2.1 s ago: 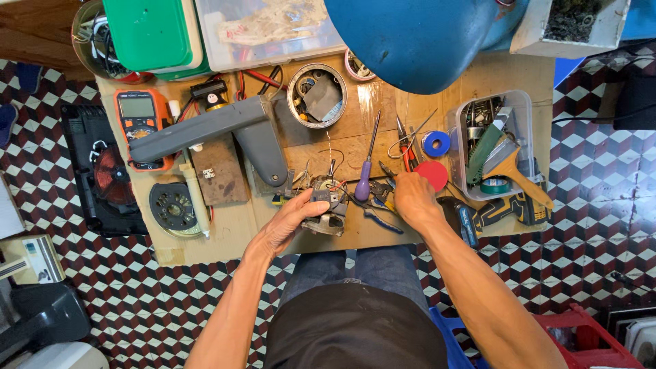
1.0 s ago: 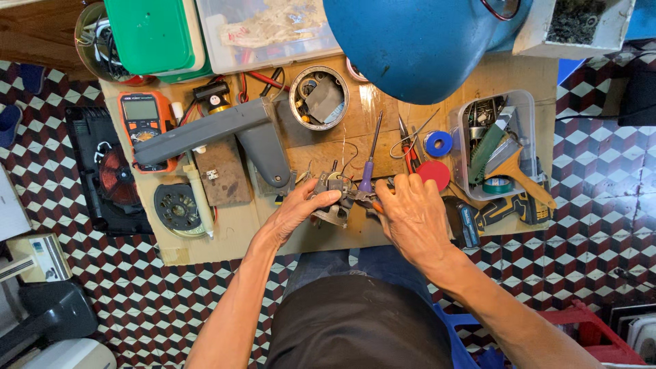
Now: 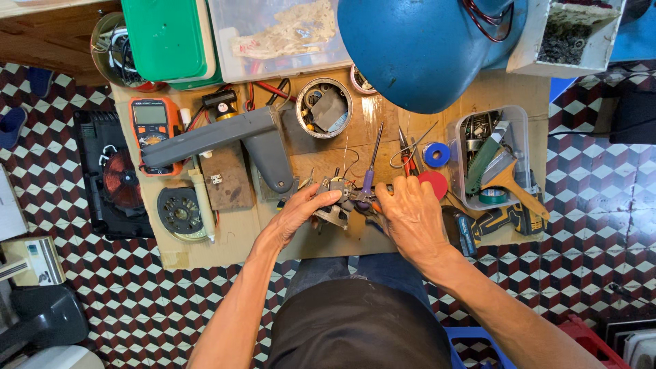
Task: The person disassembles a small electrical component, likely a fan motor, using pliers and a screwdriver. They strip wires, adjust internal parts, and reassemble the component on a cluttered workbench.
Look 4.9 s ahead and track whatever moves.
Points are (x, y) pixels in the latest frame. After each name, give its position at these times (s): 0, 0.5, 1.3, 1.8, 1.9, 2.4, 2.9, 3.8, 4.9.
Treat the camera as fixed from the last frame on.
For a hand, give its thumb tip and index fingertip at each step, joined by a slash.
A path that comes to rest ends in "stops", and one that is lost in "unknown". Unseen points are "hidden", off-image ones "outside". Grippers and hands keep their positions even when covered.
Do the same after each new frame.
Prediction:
orange-handled cutting pliers: (370, 202) (373, 206) (380, 212) (379, 210) (379, 211) (379, 210) (378, 209) (369, 204) (398, 186)
left hand: (334, 194)/(341, 196) (337, 199)/(337, 193) (346, 202)/(341, 189) (349, 204)/(340, 188) (349, 205)/(340, 189) (350, 205)/(340, 190) (354, 208)/(341, 188) (346, 199)/(343, 191) (328, 193)/(335, 195)
right hand: (378, 204)/(385, 192) (372, 214)/(385, 210) (372, 214)/(387, 238) (370, 213)/(377, 231) (370, 214)/(380, 233) (372, 214)/(382, 232) (370, 215)/(381, 232) (363, 207)/(380, 216) (391, 196)/(399, 195)

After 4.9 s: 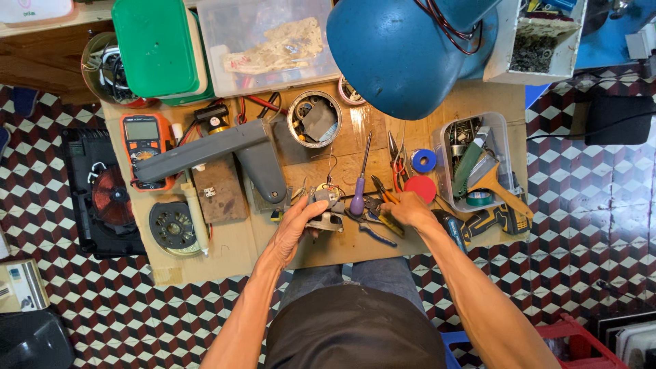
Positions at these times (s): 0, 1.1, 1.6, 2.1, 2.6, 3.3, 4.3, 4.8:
small metal motor stator with wire coils: (327, 208) (330, 211) (324, 208) (327, 207) (331, 206) (335, 210) (336, 203) (343, 195)
orange-handled cutting pliers: (386, 195) (370, 227) (414, 209) (382, 229) (378, 220) (378, 219) (384, 186) (389, 154)
left hand: (320, 203)/(327, 205) (331, 210)/(333, 206) (320, 202)/(330, 201) (324, 203)/(332, 191) (329, 205)/(328, 204) (333, 211)/(333, 206) (332, 206)/(327, 188) (354, 207)/(343, 194)
right hand: (380, 205)/(388, 204) (371, 221)/(362, 237) (422, 218)/(423, 230) (383, 218)/(384, 215) (369, 215)/(376, 231) (364, 214)/(373, 233) (374, 196)/(396, 205) (356, 193)/(370, 178)

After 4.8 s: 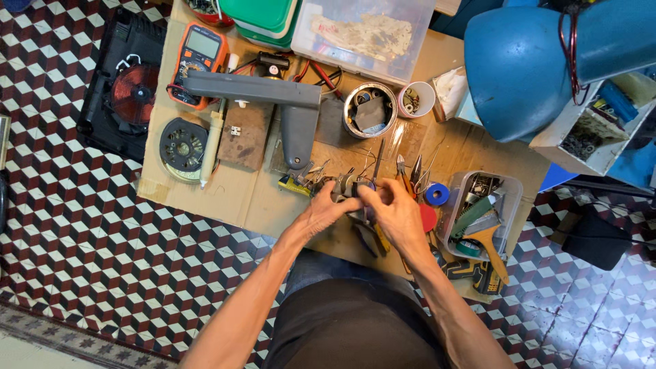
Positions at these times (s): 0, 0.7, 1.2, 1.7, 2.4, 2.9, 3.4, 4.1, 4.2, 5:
small metal motor stator with wire coils: (352, 192) (361, 206) (361, 210) (360, 209) (360, 209) (361, 210) (365, 205) stops
left hand: (359, 205)/(347, 193) (365, 221)/(359, 203) (364, 225)/(363, 204) (367, 225)/(361, 202) (367, 226)/(361, 201) (368, 226)/(361, 200) (368, 216)/(368, 197) (360, 208)/(364, 192) (362, 213)/(362, 192) (368, 223)/(360, 195)
right hand: (368, 192)/(381, 187) (396, 166)/(390, 163) (380, 199)/(375, 200) (379, 202)/(374, 203) (381, 205)/(376, 203) (381, 206)/(376, 204) (380, 199)/(379, 200) (383, 195)/(376, 196) (380, 197)/(373, 198) (402, 188)/(395, 196)

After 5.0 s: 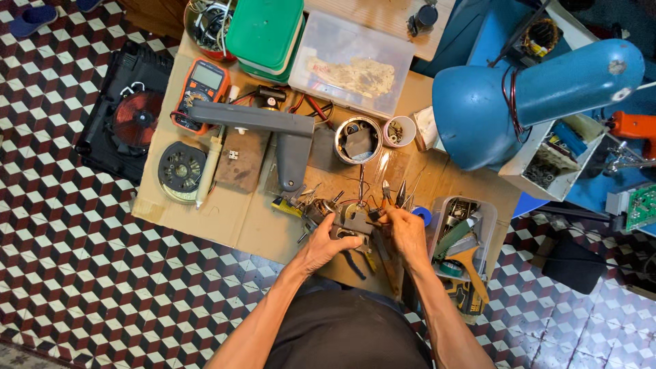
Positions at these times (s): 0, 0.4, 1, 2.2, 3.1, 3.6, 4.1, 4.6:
small metal motor stator with wire coils: (354, 223) (356, 232) (371, 244) (390, 251) (389, 171) (380, 168) stops
left hand: (358, 241)/(350, 215) (370, 251)/(347, 222) (382, 276)/(357, 237) (375, 236)/(373, 215) (403, 189)/(387, 150) (397, 180)/(378, 149) (387, 182)/(372, 150) (386, 185)/(372, 150)
right hand: (389, 209)/(383, 217) (359, 234)/(361, 230) (368, 251)/(385, 226) (387, 261)/(405, 231) (410, 163)/(411, 158) (403, 160)/(408, 152) (401, 159)/(408, 150) (395, 167)/(395, 162)

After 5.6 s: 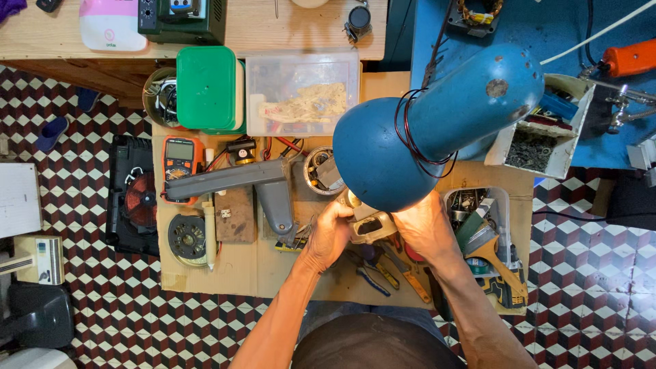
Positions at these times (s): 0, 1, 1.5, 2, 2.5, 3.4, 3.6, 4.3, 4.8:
small metal motor stator with wire coils: (369, 219) (358, 228) (358, 230) (361, 229) (361, 224) (362, 232) stops
left hand: (348, 206)/(369, 187) (342, 213)/(364, 187) (342, 219)/(363, 192) (345, 220)/(363, 192) (349, 221)/(362, 184) (347, 222)/(365, 192) (348, 221)/(367, 193) (350, 229)/(362, 193) (351, 235)/(359, 197)
right hand: (385, 194)/(388, 190) (373, 204)/(368, 203) (372, 214)/(374, 206) (378, 211)/(377, 199) (374, 208)/(376, 198) (371, 202)/(375, 193) (374, 202)/(378, 197) (380, 210)/(379, 200) (380, 211)/(378, 202)

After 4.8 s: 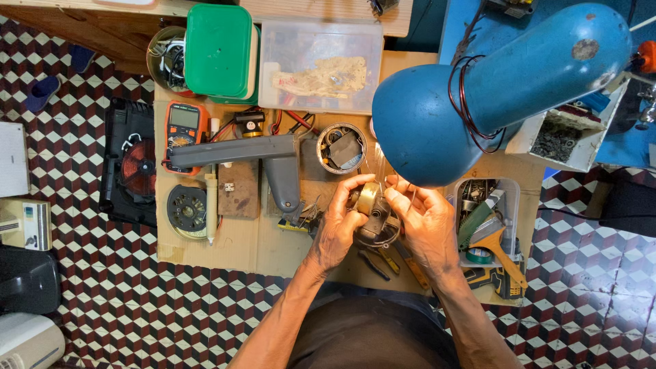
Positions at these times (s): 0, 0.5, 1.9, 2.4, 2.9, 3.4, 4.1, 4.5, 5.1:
small metal motor stator with wire coils: (375, 215) (365, 214) (367, 254) (379, 276) (376, 282) (373, 276) (366, 270) (360, 274) (351, 281)
left hand: (361, 218)/(372, 179) (364, 230)/(366, 192) (362, 264)/(370, 227) (373, 247)/(378, 240) (376, 253)/(380, 250) (380, 255)/(376, 246) (369, 242)/(364, 236) (367, 251)/(360, 246) (366, 267)/(359, 261)
right hand: (393, 194)/(391, 186) (407, 202)/(401, 190) (407, 225)/(401, 217) (397, 217)/(396, 215) (395, 229)/(386, 220) (384, 231)/(375, 229) (393, 233)/(381, 226) (394, 230)/(379, 237) (410, 226)/(391, 233)

